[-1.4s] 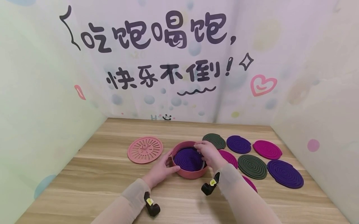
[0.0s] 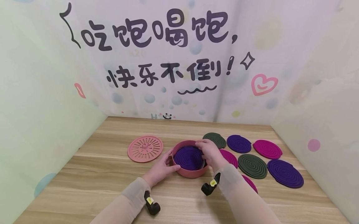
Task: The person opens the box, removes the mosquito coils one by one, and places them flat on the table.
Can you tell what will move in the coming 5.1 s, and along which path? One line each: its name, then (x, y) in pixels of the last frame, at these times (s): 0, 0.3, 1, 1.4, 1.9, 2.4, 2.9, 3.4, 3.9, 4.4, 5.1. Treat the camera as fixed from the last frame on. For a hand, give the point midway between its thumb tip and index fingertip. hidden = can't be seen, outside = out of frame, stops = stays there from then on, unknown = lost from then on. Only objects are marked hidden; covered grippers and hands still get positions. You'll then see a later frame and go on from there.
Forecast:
purple mosquito coil: (189, 158) (189, 158) (189, 157) (189, 157) (189, 157) (189, 156) (189, 156) (189, 156) (194, 151) (209, 153) (233, 163)
right hand: (195, 143) (198, 142) (197, 142) (195, 144) (193, 145) (193, 146) (193, 147) (194, 147) (201, 144) (216, 146) (239, 156)

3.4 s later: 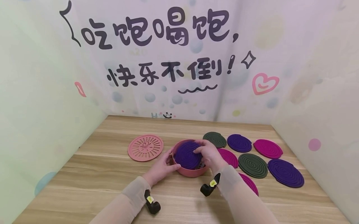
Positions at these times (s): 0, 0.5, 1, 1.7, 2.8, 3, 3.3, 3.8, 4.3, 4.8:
purple mosquito coil: (190, 155) (195, 150) (209, 152) (233, 162) (276, 193) (278, 195) (282, 197) (278, 198) stops
right hand: (194, 146) (202, 143) (217, 145) (240, 155) (284, 186) (287, 188) (291, 189) (288, 188) (290, 190) (292, 191)

